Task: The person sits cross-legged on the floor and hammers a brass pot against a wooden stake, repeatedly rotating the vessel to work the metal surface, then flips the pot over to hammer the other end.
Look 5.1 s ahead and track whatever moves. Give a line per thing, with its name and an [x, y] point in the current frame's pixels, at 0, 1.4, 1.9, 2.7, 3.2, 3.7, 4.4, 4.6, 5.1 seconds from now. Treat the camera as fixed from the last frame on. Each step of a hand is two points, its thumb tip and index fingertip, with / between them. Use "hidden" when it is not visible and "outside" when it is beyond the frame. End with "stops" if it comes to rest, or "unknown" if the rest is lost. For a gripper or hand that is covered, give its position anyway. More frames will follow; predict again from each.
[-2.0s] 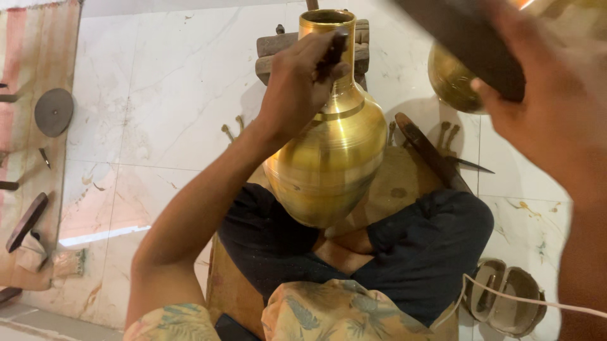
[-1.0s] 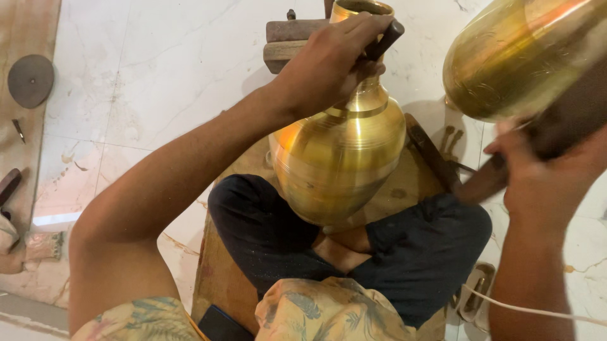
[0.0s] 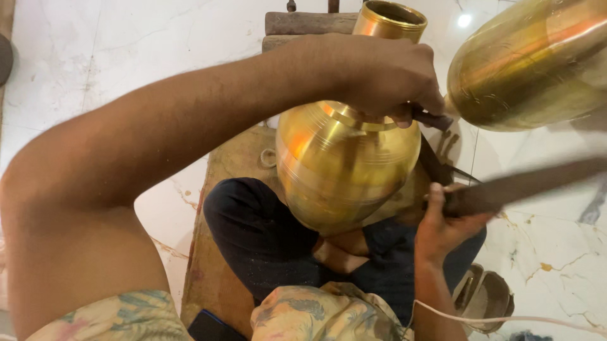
brass vase: [347, 157] [347, 157] [346, 145] [351, 157] stops
small metal chisel: [428, 118] [402, 42] [281, 81] [444, 66] [438, 99] [440, 97] [400, 53] [363, 45] [364, 53]
dark wooden mallet stick: [517, 185] [496, 69] [400, 202] [423, 164] [535, 185] [532, 184] [533, 83] [558, 59] [601, 81]
left hand: [404, 122]/[421, 118] [398, 64]/[412, 23] [273, 55]/[284, 59] [425, 91]/[460, 54] [415, 112]/[459, 92] [418, 110]/[459, 90] [403, 76]/[414, 35] [386, 67]/[376, 35] [388, 71]/[378, 44]
right hand: [438, 185]/[516, 186] [525, 143]/[563, 80] [363, 230]/[397, 199] [387, 184]/[406, 170] [454, 191]/[522, 177] [454, 196]/[519, 181] [544, 141]/[582, 75] [544, 84]/[565, 38] [543, 87]/[553, 75]

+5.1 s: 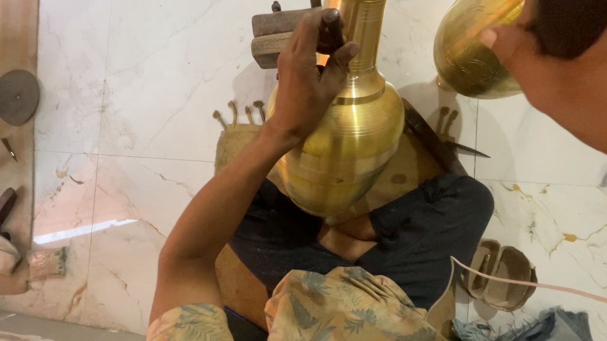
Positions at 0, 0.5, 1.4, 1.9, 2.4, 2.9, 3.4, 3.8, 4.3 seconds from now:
brass vase: [340, 137] [340, 137] [340, 137] [340, 137] [340, 137] [340, 137] [340, 137] [340, 137] [335, 126]
small metal chisel: [329, 30] [391, 30] [388, 25] [403, 85] [397, 74] [399, 58] [359, 12] outside [273, 56]
dark wooden mallet stick: [567, 25] [510, 68] [556, 89] [515, 140] [454, 130] [465, 92] outside [541, 18] [416, 163]
left hand: [356, 45]/[340, 20] [384, 53]/[398, 28] [382, 55]/[400, 5] [385, 91]/[414, 89] [386, 85]/[411, 72] [384, 74]/[418, 42] [365, 38]/outside outside [265, 38]/[268, 33]
right hand: [511, 40]/[521, 28] [493, 122]/[541, 56] [487, 109]/[551, 65] [445, 154]/[508, 142] [434, 166]/[467, 148] [456, 140]/[482, 92] [487, 49]/outside [449, 102]/[510, 56] [369, 196]/[401, 165]

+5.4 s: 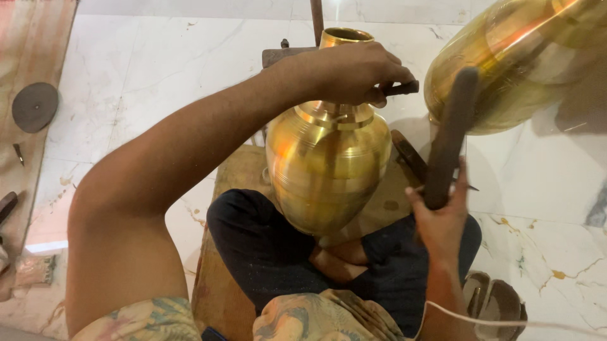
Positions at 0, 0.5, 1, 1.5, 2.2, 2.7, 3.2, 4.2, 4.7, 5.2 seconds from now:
small metal chisel: [400, 89] [397, 98] [393, 102] [370, 68] [317, 69] [366, 70] [318, 41] [378, 67] [383, 81] [393, 113]
dark wooden mallet stick: [451, 140] [456, 147] [486, 147] [458, 88] [529, 54] [458, 91] [479, 165] [472, 145] [497, 100] [425, 149]
left hand: [382, 105]/[407, 86] [378, 113]/[406, 91] [377, 114]/[406, 93] [369, 85]/[375, 60] [343, 81]/[326, 63] [364, 85]/[366, 71] [342, 46]/[349, 40] [377, 89]/[390, 49] [373, 99]/[391, 70] [377, 120]/[400, 113]
right hand: [408, 194]/[461, 162] [418, 185]/[470, 160] [423, 183]/[479, 161] [488, 145]/[493, 85] [470, 83]/[464, 38] [486, 133]/[492, 81] [415, 210]/[453, 188] [418, 189]/[449, 169] [439, 152]/[484, 107] [400, 185]/[441, 163]

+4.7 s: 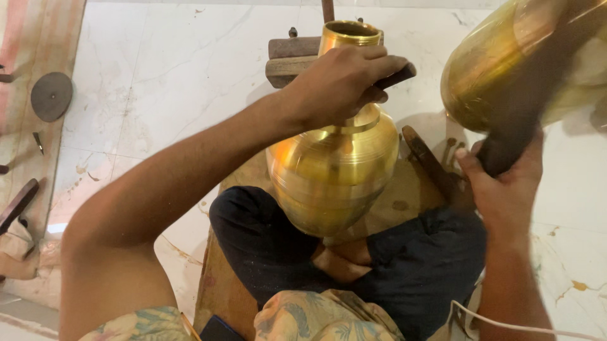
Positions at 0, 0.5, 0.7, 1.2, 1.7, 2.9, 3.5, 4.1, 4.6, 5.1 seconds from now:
small metal chisel: [396, 77] [406, 112] [404, 111] [406, 86] [382, 59] [266, 115] [251, 152] [251, 144] [318, 58] [402, 81]
dark wooden mallet stick: [526, 99] [441, 150] [452, 158] [511, 135] [530, 74] [414, 185] [524, 232] [504, 176] [484, 163] [477, 129]
left hand: [383, 97]/[405, 64] [387, 120]/[413, 112] [384, 121]/[410, 114] [389, 104]/[419, 76] [380, 82]/[389, 47] [259, 103]/[267, 95] [248, 152]/[251, 144] [254, 144]/[250, 137] [338, 82]/[328, 42] [386, 100]/[411, 77]
right hand: [456, 154]/[511, 106] [411, 187]/[458, 167] [412, 189]/[466, 171] [437, 186]/[514, 165] [483, 130]/[521, 79] [377, 212]/[395, 191] [464, 233]/[495, 243] [463, 211]/[482, 215] [444, 212]/[478, 196] [421, 180]/[476, 145]

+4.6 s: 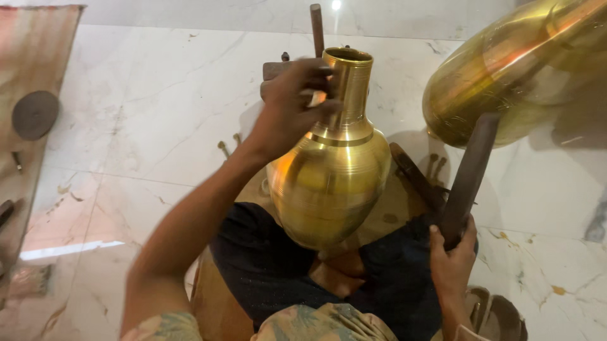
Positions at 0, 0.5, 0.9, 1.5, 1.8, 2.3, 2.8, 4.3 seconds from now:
small metal chisel: [318, 83] [392, 105] [390, 111] [383, 105] [353, 84] [322, 91] [345, 84] [392, 120]
dark wooden mallet stick: [468, 180] [460, 149] [441, 143] [448, 137] [410, 90] [392, 54] [421, 80] [472, 160]
left hand: [336, 105]/[327, 70] [379, 122]/[400, 101] [375, 125]/[400, 106] [372, 121]/[394, 103] [355, 99]/[359, 79] [343, 101]/[332, 88] [354, 100]/[352, 79] [377, 130]/[402, 115]
right hand: [434, 226]/[464, 211] [412, 196]/[461, 163] [414, 188]/[461, 157] [416, 185]/[463, 145] [472, 151]/[455, 98] [457, 101]/[429, 42] [478, 132]/[461, 80] [422, 195]/[480, 167]

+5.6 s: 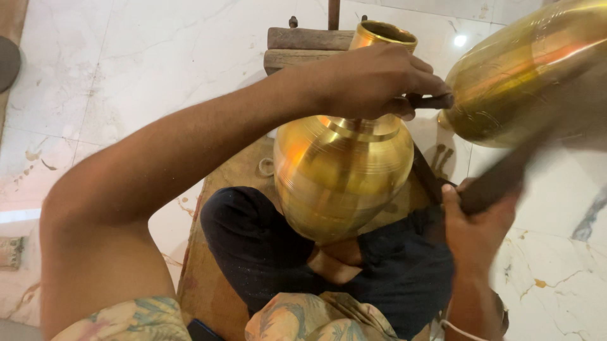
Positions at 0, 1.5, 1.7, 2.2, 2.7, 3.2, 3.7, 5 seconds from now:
small metal chisel: [430, 101] [253, 26] [396, 48] [426, 96] [425, 95] [420, 86] [346, 66] [412, 99]
dark wooden mallet stick: [507, 170] [453, 184] [401, 208] [487, 149] [488, 136] [524, 124] [471, 45] [432, 153]
left hand: [413, 118]/[451, 94] [280, 36]/[264, 18] [404, 81]/[413, 37] [406, 112]/[440, 95] [404, 111]/[441, 89] [408, 98]/[433, 79] [369, 80]/[354, 72] [393, 111]/[404, 102]
right hand: [451, 182]/[534, 163] [399, 194]/[431, 180] [376, 190]/[391, 176] [424, 194]/[471, 173] [429, 185]/[453, 170] [452, 173]/[503, 136] [483, 93]/[491, 13] [412, 206]/[457, 177]

